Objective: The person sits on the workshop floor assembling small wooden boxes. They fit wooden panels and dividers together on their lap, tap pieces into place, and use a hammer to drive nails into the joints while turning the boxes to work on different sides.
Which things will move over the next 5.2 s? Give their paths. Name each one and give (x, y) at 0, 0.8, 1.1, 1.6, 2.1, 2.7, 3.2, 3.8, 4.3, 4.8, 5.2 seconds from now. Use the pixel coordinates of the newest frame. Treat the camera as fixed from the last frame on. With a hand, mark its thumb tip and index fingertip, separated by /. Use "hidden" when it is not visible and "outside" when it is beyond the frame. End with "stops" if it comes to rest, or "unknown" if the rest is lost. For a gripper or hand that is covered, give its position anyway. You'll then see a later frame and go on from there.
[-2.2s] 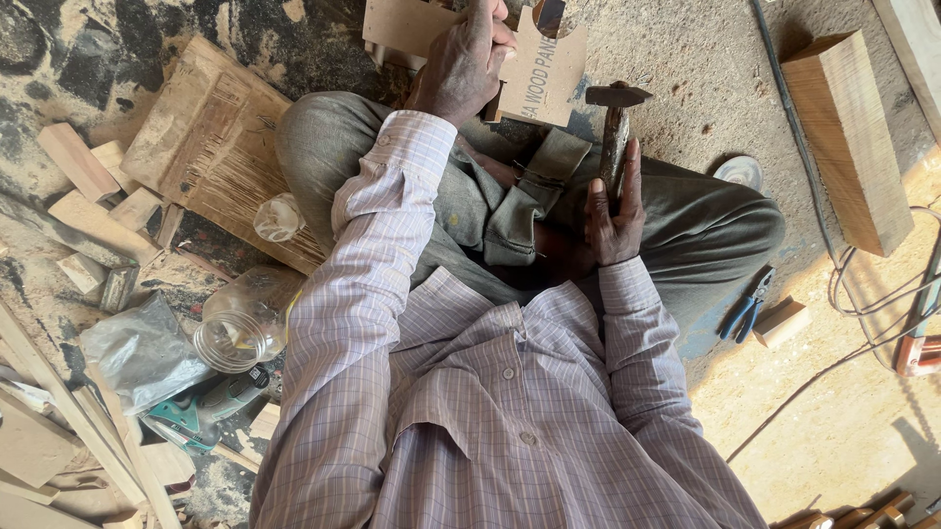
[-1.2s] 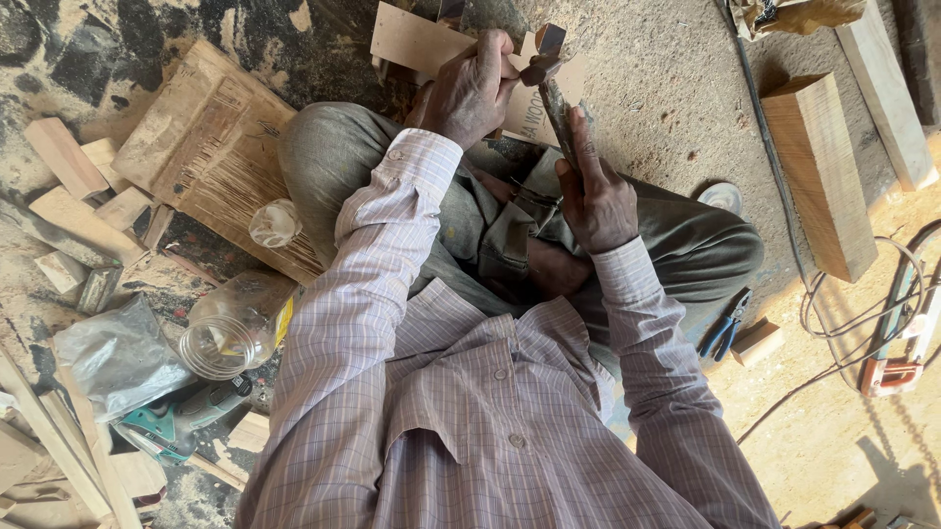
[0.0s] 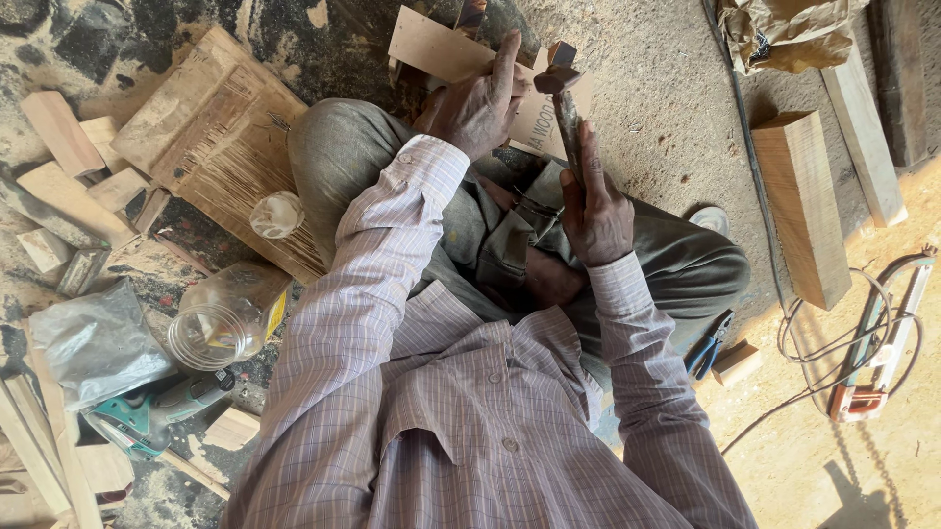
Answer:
hammer with wooden handle: (566, 115) (570, 120) (573, 122) (541, 119) (553, 118) (554, 118) (541, 116) (535, 108) (632, 140) (618, 154) (627, 155)
small wooden box with printed lettering: (478, 73) (477, 75) (480, 75) (478, 82) (475, 82) (476, 81) (477, 80) (481, 78) (478, 80) (494, 40) (492, 39)
left hand: (519, 96)/(507, 30) (506, 104)/(500, 50) (504, 114)/(473, 109) (490, 92)/(484, 90) (489, 92)/(482, 91) (490, 94)/(484, 85) (491, 91)/(488, 89) (495, 87)/(492, 86) (490, 88)/(487, 84) outside/(500, 10) (541, 26)/(523, 40)
right hand: (566, 174)/(592, 126) (566, 180)/(596, 132) (568, 178)/(599, 132) (546, 175)/(573, 125) (548, 170)/(581, 128) (547, 173)/(579, 130) (542, 174)/(569, 128) (543, 168)/(564, 123) (608, 188)/(673, 165) (599, 192)/(626, 165) (606, 191)/(626, 166)

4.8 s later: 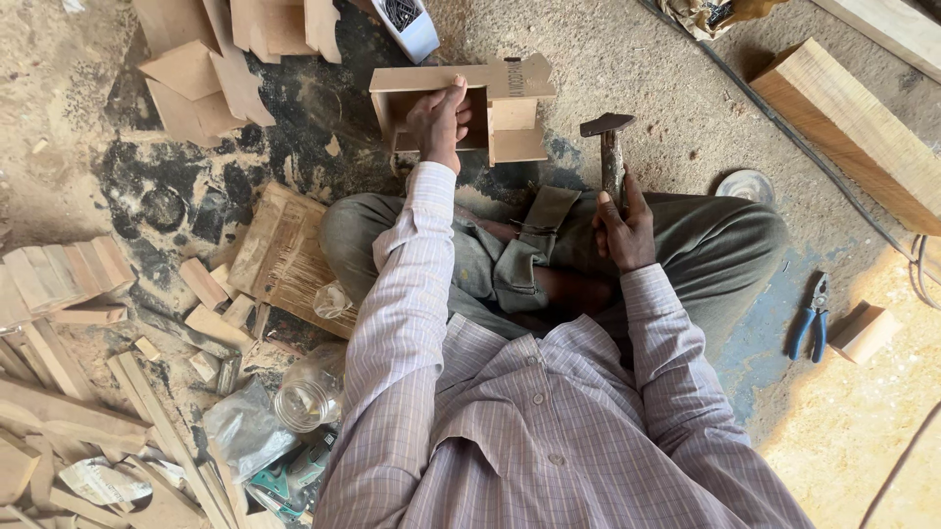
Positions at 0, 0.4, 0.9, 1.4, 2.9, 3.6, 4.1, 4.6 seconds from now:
hammer with wooden handle: (610, 154) (623, 151) (637, 146) (652, 142) (613, 148) (617, 150) stops
small wooden box with printed lettering: (463, 107) (460, 108) (493, 108) outside outside stops
small plain wooden box with divider: (285, 26) (285, 26) (285, 26) (285, 26) (260, 23) (488, 197) (498, 212) (498, 140)
left hand: (461, 71)/(460, 84) (486, 83)/(490, 97) (528, 130)/(513, 99) outside (247, 176)/(244, 158) (368, 267)/(370, 261) (346, 209)/(372, 184) (418, 136)/(416, 139)
right hand: (600, 195)/(624, 161) (609, 192)/(626, 162) (624, 185)/(625, 171) (651, 167)/(648, 171) (601, 149)/(603, 150) (580, 280)/(605, 181) (580, 287)/(619, 207) (537, 189)/(578, 119)

